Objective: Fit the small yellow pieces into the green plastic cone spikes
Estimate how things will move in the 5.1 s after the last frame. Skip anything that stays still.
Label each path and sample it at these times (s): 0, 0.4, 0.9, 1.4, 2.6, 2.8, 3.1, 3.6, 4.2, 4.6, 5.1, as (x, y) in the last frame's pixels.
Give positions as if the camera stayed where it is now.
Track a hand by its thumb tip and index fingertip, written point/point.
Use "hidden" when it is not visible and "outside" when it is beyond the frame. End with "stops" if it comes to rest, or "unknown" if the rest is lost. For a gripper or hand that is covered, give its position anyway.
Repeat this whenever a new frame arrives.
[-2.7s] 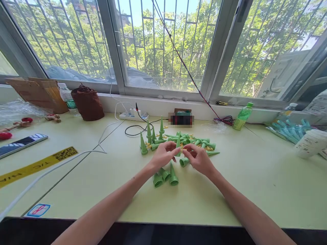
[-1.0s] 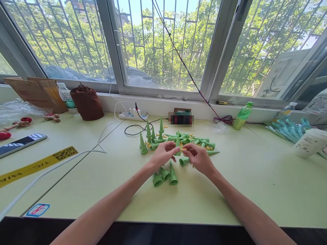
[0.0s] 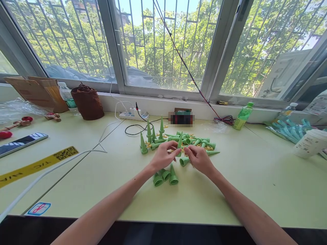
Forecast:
green plastic cone spike: (179, 146) (178, 146) (179, 146) (179, 145) (179, 145) (180, 144) (180, 144) (179, 144) (146, 126) (141, 128) (142, 134)
left hand: (184, 150)/(181, 150) (183, 149)/(181, 149) (182, 149)/(181, 149) (181, 148)/(180, 150) (182, 149)/(181, 148) (182, 148)/(181, 148) (181, 148)/(181, 146) (181, 149)/(181, 148) (149, 127)/(147, 128) (144, 127)/(142, 129) (144, 133)/(143, 132)

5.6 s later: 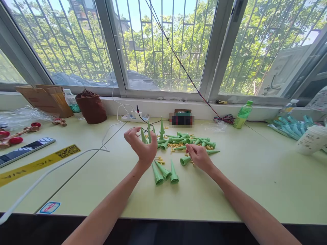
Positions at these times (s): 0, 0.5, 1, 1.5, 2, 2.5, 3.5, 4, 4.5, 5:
green plastic cone spike: (174, 174) (174, 174) (174, 174) (174, 175) (176, 163) (183, 149) (182, 146) (181, 146) (169, 131) (171, 134)
left hand: (151, 133)/(143, 129) (175, 151)/(177, 153) (171, 144)/(172, 145) (171, 145)/(172, 145) (172, 145)/(172, 146) (183, 148)/(181, 152) (183, 150)/(184, 150) (185, 154)/(186, 153) (174, 139)/(171, 141) (176, 140)/(172, 144)
right hand: (187, 145)/(188, 155) (183, 150)/(186, 157) (172, 178)/(173, 173) (173, 187)/(170, 175) (176, 173)/(173, 167) (180, 155)/(182, 145) (182, 154)/(183, 143) (181, 154)/(182, 144) (175, 160)/(173, 155) (175, 168)/(162, 164)

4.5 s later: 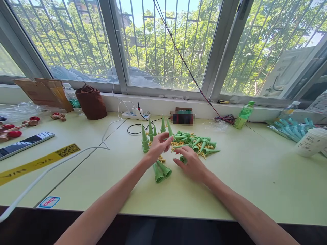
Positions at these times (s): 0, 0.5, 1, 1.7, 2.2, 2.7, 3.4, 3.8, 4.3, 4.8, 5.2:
green plastic cone spike: (170, 129) (173, 132) (173, 132) (174, 132) (174, 133) (175, 135) (175, 135) (175, 135) (176, 136) (179, 138) (179, 138)
small yellow pieces: hidden hidden hidden (173, 161) (174, 161) (175, 161) (174, 161) (174, 159) (183, 142) stops
left hand: (175, 137)/(172, 139) (177, 138)/(172, 142) (177, 139)/(174, 142) (178, 141)/(174, 142) (180, 142)/(175, 143) (179, 142)/(174, 145) (179, 143)/(175, 145) (179, 143)/(174, 145) (181, 143)/(176, 145) (182, 146)/(181, 147) (183, 147)/(181, 147)
right hand: (175, 159)/(173, 153) (175, 166)/(162, 162) (176, 166)/(163, 161) (176, 162)/(173, 163) (177, 162)/(173, 162) (177, 159)/(171, 162) (176, 163)/(170, 161) (176, 160)/(171, 161) (188, 144)/(182, 142) (187, 145)/(183, 144) (186, 145)/(182, 145)

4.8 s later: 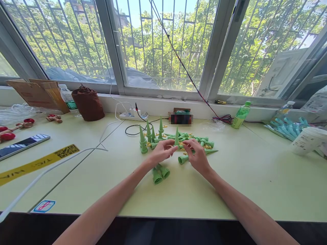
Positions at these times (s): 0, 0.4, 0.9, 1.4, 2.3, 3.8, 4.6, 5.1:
right hand: (185, 145)/(181, 145) (184, 145)/(180, 145) (185, 145)/(182, 147) (186, 144)/(186, 153) stops

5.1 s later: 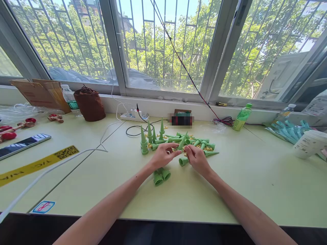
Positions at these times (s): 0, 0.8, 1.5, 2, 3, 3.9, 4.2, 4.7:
right hand: (186, 147)/(186, 155) (185, 148)/(185, 145) (184, 149)/(185, 156) stops

